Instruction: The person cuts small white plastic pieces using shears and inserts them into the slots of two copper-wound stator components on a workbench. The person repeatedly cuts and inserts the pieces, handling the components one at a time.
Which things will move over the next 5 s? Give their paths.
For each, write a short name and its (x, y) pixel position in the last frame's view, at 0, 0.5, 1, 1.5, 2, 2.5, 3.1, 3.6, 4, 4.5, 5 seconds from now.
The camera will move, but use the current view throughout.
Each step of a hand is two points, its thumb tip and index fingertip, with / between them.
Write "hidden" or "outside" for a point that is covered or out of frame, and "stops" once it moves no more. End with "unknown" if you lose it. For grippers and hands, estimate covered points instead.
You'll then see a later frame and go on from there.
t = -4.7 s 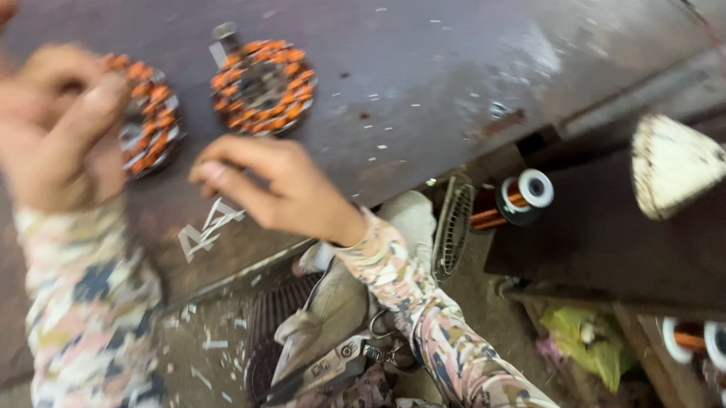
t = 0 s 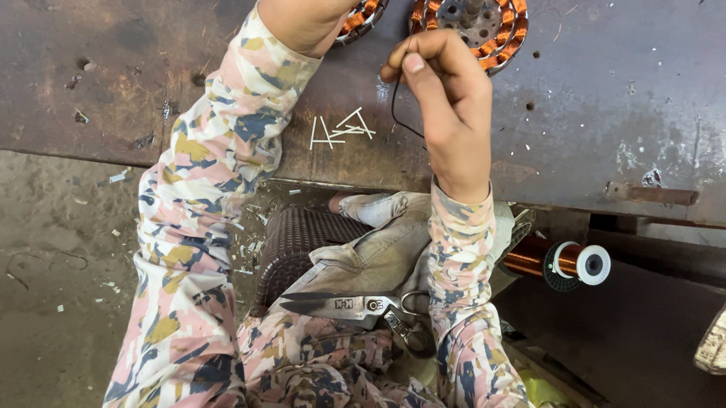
large metal shears: (365, 307) (365, 307) (365, 307) (365, 307) (365, 307) (365, 307) (365, 307) (397, 265) (437, 305) (401, 244) (389, 231)
thin black wire: (394, 104) (388, 106) (400, 113) (458, 109) (485, 54) (474, 75) (368, 153) (294, 206) (242, 244) (363, 212) (387, 208)
right hand: (413, 59)/(404, 67) (389, 82)/(398, 69) (405, 77)/(397, 80) (489, 45)/(481, 36) (499, 56)/(504, 47) (480, 61)/(489, 54) (403, 259)/(396, 249) (440, 289)/(430, 267) (435, 295)/(440, 289) (386, 263)/(398, 240) (364, 250)/(382, 232)

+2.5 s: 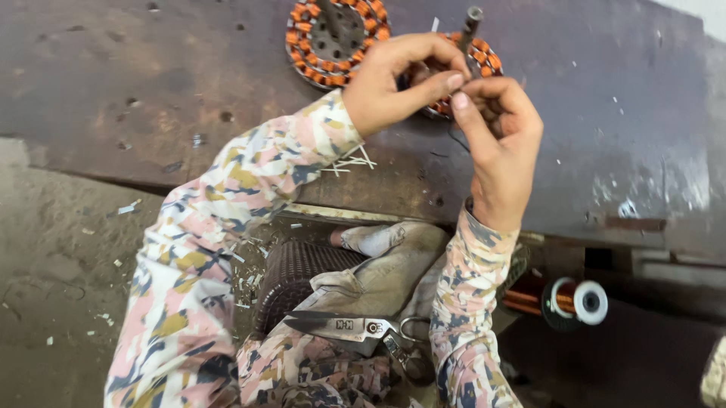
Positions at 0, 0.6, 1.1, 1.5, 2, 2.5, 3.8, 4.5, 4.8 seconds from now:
large metal shears: (365, 330) (365, 330) (396, 295) (435, 331) (399, 270) (387, 255) (385, 260) (380, 244) (410, 255)
thin black wire: (456, 111) (368, 174) (301, 222) (252, 257) (363, 227) (385, 229) (367, 222) (358, 231) (352, 226)
left hand: (451, 84)/(454, 74) (440, 13)/outside (368, 120)/(378, 95) (241, 254)/(244, 241) (355, 235)/(358, 220) (367, 234)/(362, 208) (362, 235)/(363, 207) (355, 238)/(355, 224) (345, 261)/(356, 273)
right hand: (460, 99)/(467, 94) (401, 280)/(394, 268) (439, 321)/(429, 298) (434, 324)/(438, 318) (385, 291)/(397, 268) (364, 275)/(382, 258) (361, 268)/(392, 267) (361, 260)/(387, 265) (382, 252)/(397, 259)

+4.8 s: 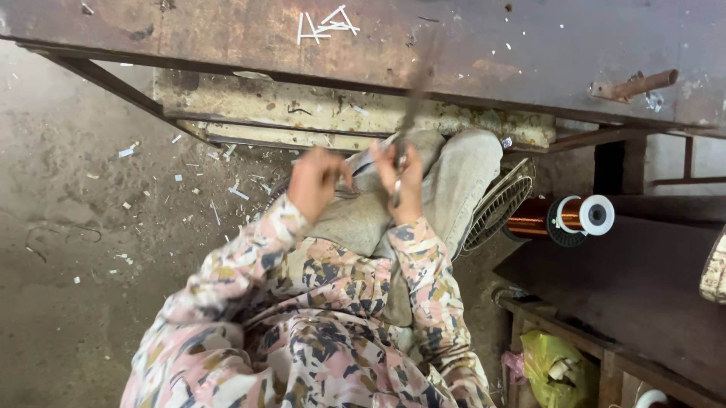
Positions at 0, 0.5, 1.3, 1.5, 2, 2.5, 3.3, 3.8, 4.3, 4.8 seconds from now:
large metal shears: (405, 136) (382, 155) (361, 145) (373, 147) (364, 146) (366, 140) (360, 148) (354, 147) stops
thin black wire: (344, 105) (329, 85) (301, 71) (293, 67) (302, 81) (309, 88) (308, 100) (310, 119) (306, 121) (313, 130)
left hand: (338, 163)/(350, 173) (317, 96)/(317, 82) (265, 64)/(267, 60) (272, 69)/(277, 64) (292, 85)/(288, 77) (310, 97)/(307, 80) (299, 104)/(300, 94) (301, 119)/(311, 116) (300, 127)/(308, 120) (308, 133)/(313, 125)
right hand: (376, 148)/(392, 160) (359, 173)/(375, 175) (358, 188)/(372, 186) (366, 179)/(374, 181) (359, 181)/(369, 176) (360, 176)/(376, 180) (355, 185)/(377, 184) (353, 186)/(368, 185) stops

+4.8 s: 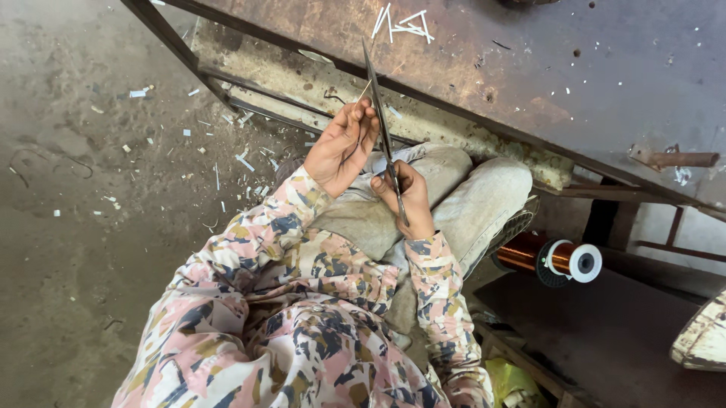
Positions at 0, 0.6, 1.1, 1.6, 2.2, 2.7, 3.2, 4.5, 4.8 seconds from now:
large metal shears: (386, 142) (390, 133) (401, 130) (411, 134) (399, 130) (398, 130) (401, 129) (382, 136) (386, 139)
thin black wire: (358, 119) (365, 131) (373, 154) (351, 84) (392, 62) (377, 81) (373, 91) (356, 50) (362, 66)
left hand: (352, 120)/(359, 115) (354, 145)/(359, 131) (358, 151)/(367, 147) (354, 97)/(359, 75) (395, 69)/(389, 34) (396, 89)/(393, 54) (390, 94)/(388, 60) (355, 50)/(354, 38) (354, 68)/(351, 62)
right hand: (371, 180)/(390, 186) (373, 177)/(387, 181) (385, 167)/(384, 165) (382, 171)/(384, 156) (367, 173)/(378, 160) (366, 158)/(386, 166) (386, 156)/(402, 171) (363, 173)/(388, 168) (364, 170)/(395, 182)

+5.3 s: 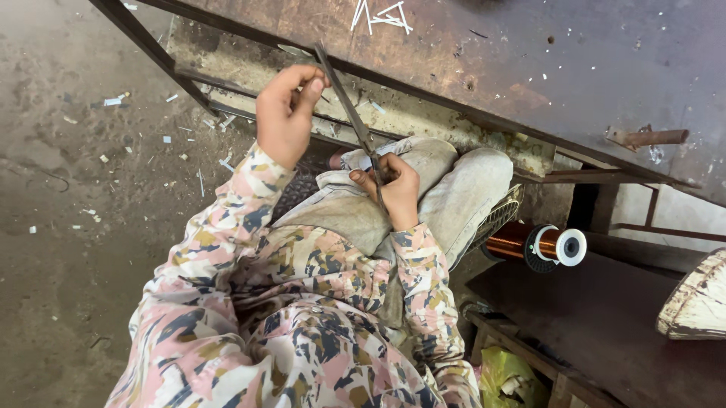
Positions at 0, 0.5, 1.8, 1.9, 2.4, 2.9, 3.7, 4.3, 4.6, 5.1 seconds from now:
large metal shears: (364, 136) (370, 142) (364, 139) (366, 139) (373, 136) (374, 134) (407, 151) (427, 154) (412, 146) (414, 145)
thin black wire: (321, 82) (345, 89) (316, 52) (314, 51) (314, 48) (327, 53) (390, 44) (433, 39) (438, 73) (430, 73)
left hand: (321, 79)/(324, 76) (347, 110)/(349, 104) (309, 50)/(310, 38) (305, 51)/(309, 37) (304, 56)/(312, 39) (324, 63)/(325, 51) (408, 51)/(410, 65) (416, 26)/(421, 43) (431, 64)/(426, 81) (421, 66)/(417, 83)
right hand: (353, 173)/(377, 180) (356, 173)/(373, 180) (343, 179)/(384, 180) (345, 176)/(385, 177) (351, 170)/(389, 178) (354, 169)/(390, 184) (390, 171)/(391, 182) (392, 177)/(398, 173) (380, 184)/(393, 173) (382, 179)/(397, 186)

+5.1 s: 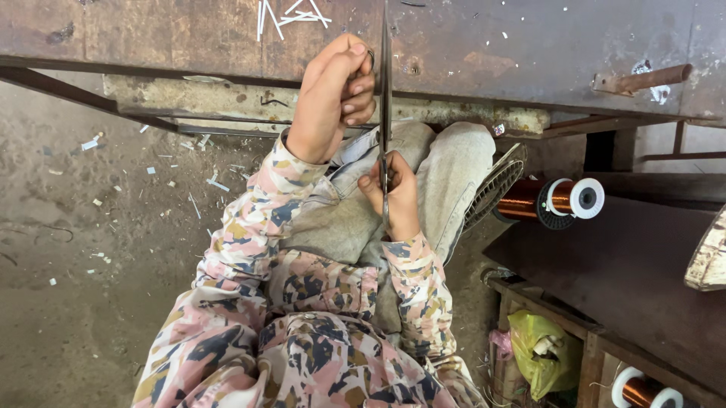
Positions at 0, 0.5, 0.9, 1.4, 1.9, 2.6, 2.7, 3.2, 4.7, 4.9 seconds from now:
large metal shears: (385, 130) (382, 135) (394, 136) (415, 128) (372, 137) (394, 113) (414, 121) (402, 129) (392, 128) (403, 128)
thin black wire: (371, 57) (372, 58) (386, 80) (400, 86) (337, 35) (344, 68) (346, 73) (351, 96) (347, 32) (354, 43)
left hand: (357, 52)/(359, 72) (365, 55)/(365, 76) (374, 78)/(382, 94) (387, 81)/(395, 97) (315, 22)/(320, 44) (386, 142)/(387, 138) (409, 165)/(409, 156) (332, 90)/(345, 104) (332, 62)/(336, 27) (326, 56)/(335, 40)
right hand: (357, 176)/(377, 177) (356, 181)/(378, 182) (370, 173)/(378, 178) (390, 169)/(382, 157) (352, 188)/(376, 186) (374, 174)/(382, 181) (386, 168)/(386, 173) (386, 174)/(378, 167) (361, 174)/(375, 145) (365, 169)/(379, 143)

